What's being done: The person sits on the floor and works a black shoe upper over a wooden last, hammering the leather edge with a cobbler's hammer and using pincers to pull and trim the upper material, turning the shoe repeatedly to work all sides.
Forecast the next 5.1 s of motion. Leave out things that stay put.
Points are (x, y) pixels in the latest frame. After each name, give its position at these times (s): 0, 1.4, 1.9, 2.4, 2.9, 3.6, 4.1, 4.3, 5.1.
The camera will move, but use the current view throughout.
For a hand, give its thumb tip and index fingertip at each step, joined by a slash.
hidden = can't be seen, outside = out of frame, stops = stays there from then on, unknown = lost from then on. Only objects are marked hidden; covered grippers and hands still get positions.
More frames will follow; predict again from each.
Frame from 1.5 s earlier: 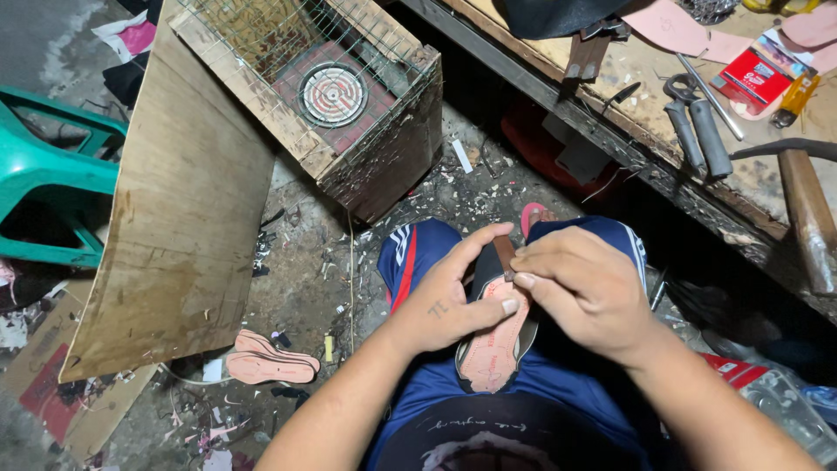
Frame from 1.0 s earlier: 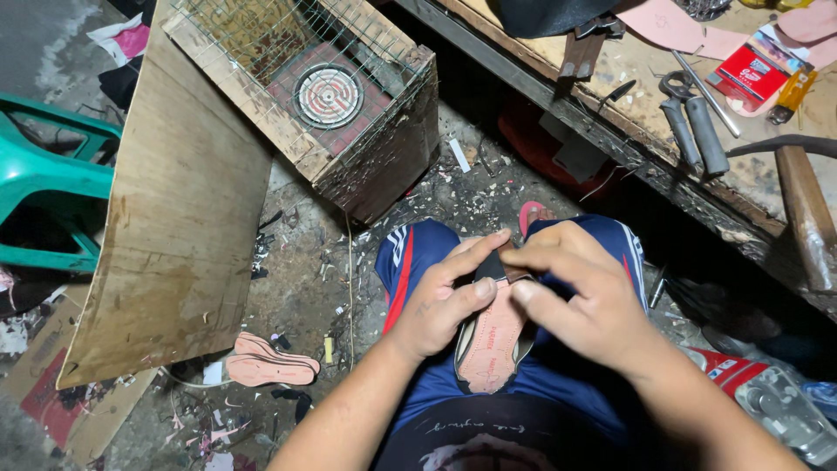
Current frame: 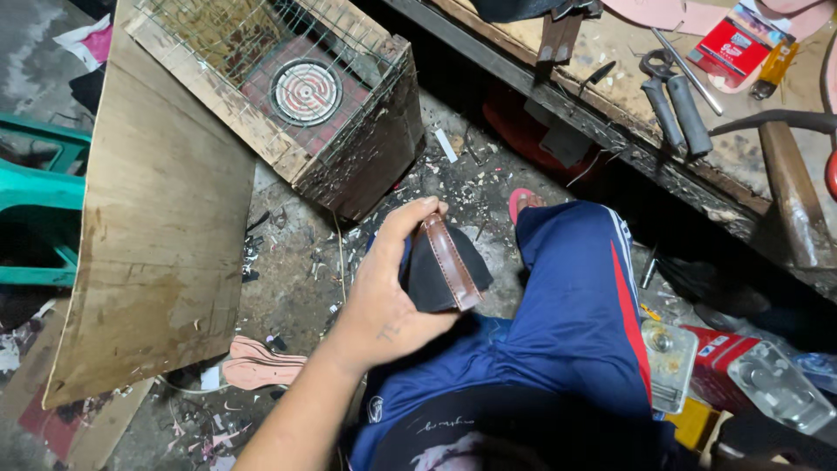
black shoe upper on wooden last: (445, 267) (385, 269) (342, 264) (321, 283) (335, 304) (383, 323) (393, 311) (404, 317) (380, 255)
gray-handled pincers: (672, 101) (599, 147) (616, 137) (389, 370) (362, 378) (403, 370) (404, 357) (422, 355) (408, 287)
left hand: (459, 313)/(432, 204) (414, 303)/(363, 221) (365, 291)/(318, 215) (351, 320)/(304, 231) (363, 350)/(322, 254) (400, 362)/(391, 272) (413, 345)/(388, 257) (426, 350)/(405, 266) (401, 274)/(360, 204)
right hand: outside/(593, 449) (585, 190)/(620, 175) (660, 163)/(645, 171) (419, 340)/(407, 329) (398, 376)/(382, 360) (460, 380)/(436, 371) (454, 376)/(440, 375) (476, 381)/(489, 396) (417, 287)/(420, 278)

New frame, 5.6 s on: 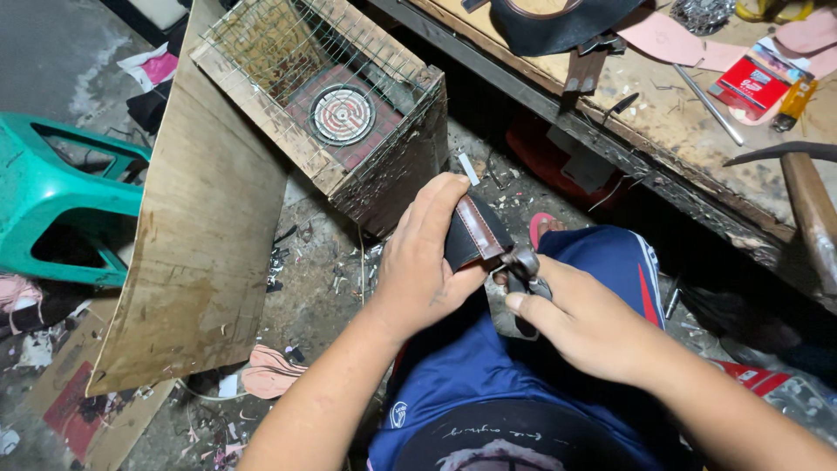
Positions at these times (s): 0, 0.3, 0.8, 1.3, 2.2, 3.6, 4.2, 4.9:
black shoe upper on wooden last: (476, 234) (485, 252) (476, 260) (474, 205) (520, 293) (504, 291) (542, 302) (491, 352)
gray-handled pincers: (522, 285) (539, 301) (535, 296) (518, 235) (602, 368) (597, 369) (577, 394) (559, 409)
left hand: (483, 261)/(462, 180) (486, 278)/(475, 193) (483, 287)/(465, 202) (494, 228)/(466, 148) (584, 317)/(605, 278) (564, 333)/(590, 291) (552, 320)/(568, 275) (498, 336)/(524, 293)
right hand: (516, 304)/(504, 290) (520, 330)/(508, 308) (508, 313)/(526, 291) (497, 238)/(504, 224) (600, 339)/(576, 336) (573, 362)/(576, 372) (559, 408)/(554, 388) (528, 409)/(541, 342)

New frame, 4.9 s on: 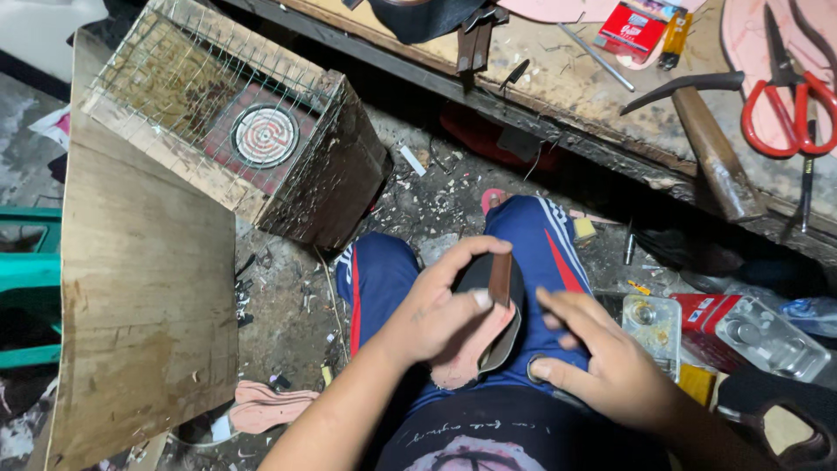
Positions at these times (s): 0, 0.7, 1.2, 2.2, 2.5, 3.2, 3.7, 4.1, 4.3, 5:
black shoe upper on wooden last: (480, 321) (458, 319) (436, 326) (444, 326) (425, 320) (404, 365) (426, 394) (408, 331) (399, 315) (394, 334)
gray-handled pincers: (568, 368) (554, 393) (554, 393) (554, 393) (554, 393) (554, 393) (554, 393) (554, 393) (556, 390) (560, 382)
left hand: (483, 301)/(503, 249) (423, 298)/(431, 272) (419, 343)/(442, 292) (446, 315)/(453, 290) (419, 305)/(433, 276) (386, 369)/(414, 332) (414, 420)/(438, 369) (374, 293)/(414, 295) (353, 256)/(398, 265) (358, 315)/(377, 248)
right hand: (533, 373)/(533, 298) (491, 324)/(487, 300) (496, 332)/(486, 319) (477, 255)/(464, 263) (460, 306)/(454, 285) (432, 377)/(427, 347) (451, 432)/(443, 377) (424, 328)/(418, 275) (415, 342)/(427, 291) (419, 277)/(399, 282)

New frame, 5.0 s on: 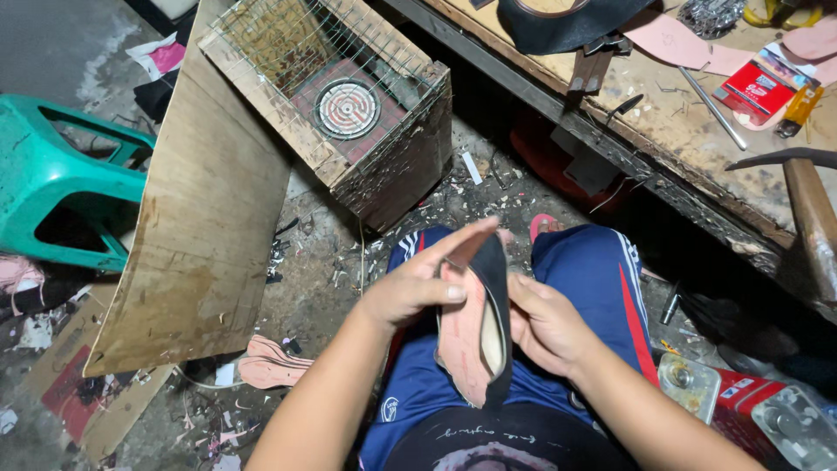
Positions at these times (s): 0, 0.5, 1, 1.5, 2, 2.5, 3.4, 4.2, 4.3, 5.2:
black shoe upper on wooden last: (475, 321) (431, 230) (454, 274) (480, 304) (450, 234) (545, 283) (562, 288) (572, 281) (553, 288) (477, 304)
gray-handled pincers: (615, 424) (611, 418) (512, 347) (545, 359) (488, 275) (581, 354) (596, 359) (600, 357) (601, 371) hidden
left hand: (457, 289)/(484, 226) (438, 236)/(412, 163) (463, 302)/(455, 228) (483, 324)/(480, 254) (463, 256)/(452, 183) (582, 285)/(591, 249) (589, 287)/(589, 251) (593, 297)/(592, 253) (583, 287)/(583, 246) (480, 294)/(483, 267)
right hand: (509, 270)/(481, 271) (598, 429)/(614, 400) (501, 386)/(479, 349) (548, 398)/(541, 377) (478, 286)/(477, 273) (576, 341)/(563, 324) (595, 345)/(565, 330) (585, 335)/(563, 338) (582, 358)/(562, 351) (513, 359)/(509, 321)

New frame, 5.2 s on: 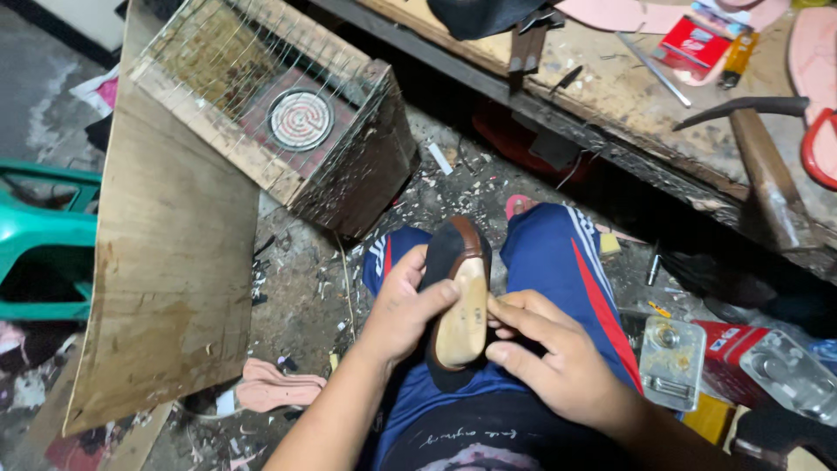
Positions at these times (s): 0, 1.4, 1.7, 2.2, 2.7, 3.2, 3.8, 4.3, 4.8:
black shoe upper on wooden last: (458, 304) (447, 299) (459, 295) (466, 269) (485, 261) (469, 267) (462, 268) (467, 273) (477, 264)
gray-handled pincers: hidden (543, 397) (543, 397) (542, 383) (569, 372) (448, 339) (424, 329) (428, 332) (429, 321)
left hand: (459, 293)/(459, 262) (393, 263)/(408, 265) (360, 304)/(346, 289) (418, 304)/(413, 263) (505, 254)/(487, 253) (422, 314)/(421, 279) (419, 315)/(421, 291) (418, 315)/(416, 279) (440, 290)/(432, 248)
right hand: (505, 358)/(495, 317) (463, 402)/(467, 299) (524, 295)/(500, 290) (553, 401)/(579, 348) (572, 352)/(562, 343) (478, 350)/(475, 301) (471, 342)/(474, 323) (473, 347)/(486, 333) (472, 337)/(483, 323)

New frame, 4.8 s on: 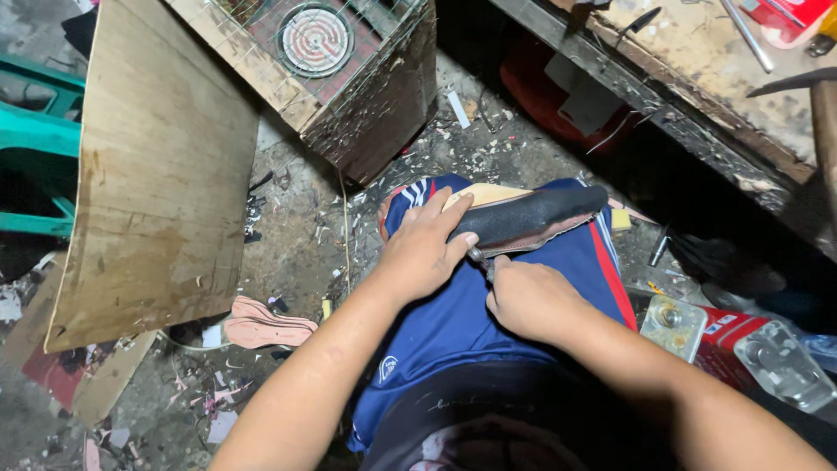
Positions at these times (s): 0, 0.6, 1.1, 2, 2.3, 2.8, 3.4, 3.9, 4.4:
black shoe upper on wooden last: (517, 217) (517, 219) (519, 218) (526, 217) (531, 218) (528, 219) (527, 223) (520, 229) (527, 231)
gray-handled pincers: (487, 267) (597, 278) (607, 270) (587, 254) (604, 280) (606, 261) (573, 303) (533, 278) (529, 281)
left hand: (472, 241)/(468, 194) (478, 252)/(476, 201) (475, 254)/(477, 205) (543, 234)/(554, 188) (543, 233)/(555, 193) (550, 234)/(553, 200) (558, 224)/(546, 193) (467, 255)/(482, 214) (475, 262)/(492, 224)
right hand: (497, 294)/(509, 281) (573, 266)/(555, 268) (569, 269)/(553, 257) (573, 284)/(592, 276) (563, 281)/(546, 277) (572, 289)/(574, 245) (555, 327)/(547, 271) (531, 303)/(533, 262) (528, 309)/(533, 283)

